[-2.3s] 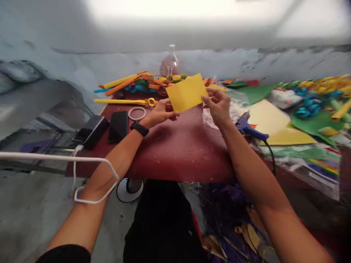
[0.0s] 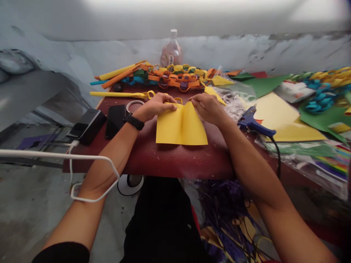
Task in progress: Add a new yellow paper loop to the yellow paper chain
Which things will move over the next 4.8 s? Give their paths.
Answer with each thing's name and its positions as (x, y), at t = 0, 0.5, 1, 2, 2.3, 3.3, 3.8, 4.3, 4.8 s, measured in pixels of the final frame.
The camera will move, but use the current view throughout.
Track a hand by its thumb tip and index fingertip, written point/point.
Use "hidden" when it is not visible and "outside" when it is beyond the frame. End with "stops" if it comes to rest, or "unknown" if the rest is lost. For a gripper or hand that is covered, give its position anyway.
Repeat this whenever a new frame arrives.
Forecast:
yellow paper sheet: (182, 126) (180, 126) (184, 127) (180, 129) (180, 127) (183, 117) (183, 108) (169, 99) (171, 96)
left hand: (178, 109)/(176, 107) (179, 109)/(177, 105) (182, 105)/(181, 107) (187, 99)/(181, 107) (187, 97)/(180, 106) (177, 95)/(169, 98) (166, 90)/(164, 95) (165, 83)/(158, 92) (169, 89)/(166, 91)
right hand: (188, 103)/(189, 104) (187, 106)/(186, 108) (183, 104)/(188, 110) (183, 101)/(188, 108) (184, 99)/(189, 106) (197, 100)/(201, 92) (196, 98)/(196, 96) (196, 96)/(200, 86) (196, 97)/(196, 95)

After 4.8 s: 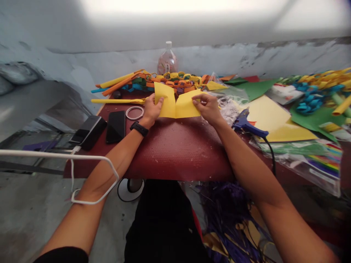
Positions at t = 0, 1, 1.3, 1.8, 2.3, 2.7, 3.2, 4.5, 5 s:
yellow paper sheet: (168, 102) (155, 91) (175, 97) (179, 105) (184, 106) (181, 108) (182, 112) (181, 117) (179, 112)
left hand: (166, 95)/(163, 97) (152, 83)/(145, 80) (173, 96)/(166, 87) (178, 106)/(172, 97) (177, 97)/(175, 103) (179, 97)/(176, 102) (185, 101)/(176, 105) (184, 102)/(178, 106) (180, 97)/(175, 101)
right hand: (191, 102)/(192, 100) (227, 88)/(230, 82) (193, 92)/(191, 101) (184, 103)/(191, 108) (190, 103)/(191, 103) (180, 108)/(178, 106) (183, 102)/(183, 99) (185, 100)/(189, 108) (182, 106)/(189, 114)

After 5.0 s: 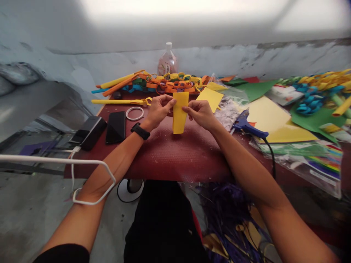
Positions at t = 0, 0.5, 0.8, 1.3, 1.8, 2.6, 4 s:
yellow paper sheet: (179, 113) (183, 108) (182, 108) (181, 100) (181, 94) (201, 85) (187, 100)
left hand: (180, 98)/(175, 102) (186, 108)/(179, 108) (185, 108)/(178, 108) (184, 108)/(176, 107) (185, 110)/(176, 106) (188, 111)/(182, 111) (178, 108)/(168, 107)
right hand: (181, 107)/(188, 114) (185, 104)/(192, 110) (185, 104)/(191, 111) (181, 109)/(189, 115) (179, 112)/(190, 118) (184, 105)/(190, 111) (199, 95)/(204, 98)

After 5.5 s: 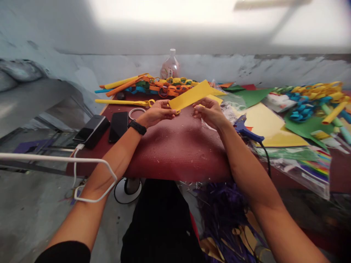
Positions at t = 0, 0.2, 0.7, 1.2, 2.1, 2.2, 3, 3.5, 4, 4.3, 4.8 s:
yellow paper sheet: (191, 96) (198, 104) (198, 105) (201, 101) (201, 101) (201, 101) (197, 101) (186, 100) (194, 101) (189, 103) (197, 102)
left hand: (179, 114)/(175, 107) (182, 120)/(180, 112) (185, 121)/(183, 117) (190, 116)/(186, 116) (190, 111)/(187, 110) (189, 111)/(187, 108) (189, 118)/(183, 105) (179, 114)/(174, 105) (184, 117)/(182, 108) (186, 121)/(186, 117) (191, 115)/(184, 117)
right hand: (193, 109)/(196, 103) (187, 120)/(188, 111) (186, 120)/(183, 106) (186, 111)/(187, 111) (185, 111)/(190, 113) (185, 111)/(189, 113) (183, 116)/(186, 115) (212, 94)/(216, 98) (187, 114)/(187, 112) (187, 115)/(186, 112) (184, 108)/(192, 112)

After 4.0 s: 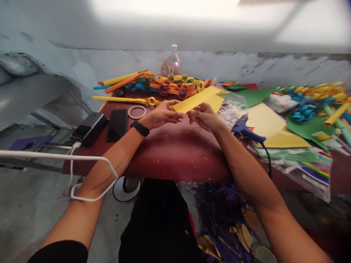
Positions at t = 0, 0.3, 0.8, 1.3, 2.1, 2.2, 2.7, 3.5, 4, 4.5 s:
left hand: (185, 116)/(183, 106) (187, 120)/(187, 116) (192, 114)/(185, 116) (192, 115)/(187, 110) (194, 112)/(187, 110) (194, 112)/(186, 111) (189, 113)/(185, 111) (191, 109)/(190, 105) stops
right hand: (188, 112)/(188, 110) (188, 113)/(187, 110) (186, 107)/(193, 110) (189, 104)/(195, 112) (188, 104)/(195, 110) (189, 104)/(196, 110) (202, 95)/(207, 104) (199, 102)/(205, 105) (204, 94)/(208, 104) (189, 105)/(194, 113)

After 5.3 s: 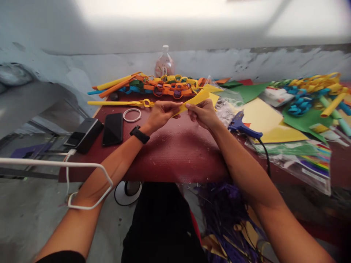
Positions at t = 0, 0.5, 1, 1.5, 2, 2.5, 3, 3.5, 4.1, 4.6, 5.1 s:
yellow paper sheet: (195, 100) (185, 97) (194, 98) (194, 98) (193, 101) (190, 99) (193, 100) (191, 99) (188, 104) (185, 107) (187, 103)
left hand: (185, 110)/(184, 105) (179, 105)/(178, 101) (183, 113)/(183, 104) (184, 117)/(184, 104) (185, 118)/(185, 105) (183, 115)/(181, 102) (186, 118)/(178, 117) (181, 109)/(175, 112) (183, 115)/(176, 116) (183, 111)/(176, 109) (180, 108)/(176, 107)
right hand: (185, 105)/(190, 111) (215, 81)/(209, 99) (187, 100)/(191, 111) (182, 109)/(187, 115) (190, 102)/(200, 108) (205, 88)/(206, 98) (186, 102)/(193, 110) (192, 96)/(198, 106) (199, 90)/(206, 102) (187, 105)/(195, 107) (188, 108)/(192, 108)

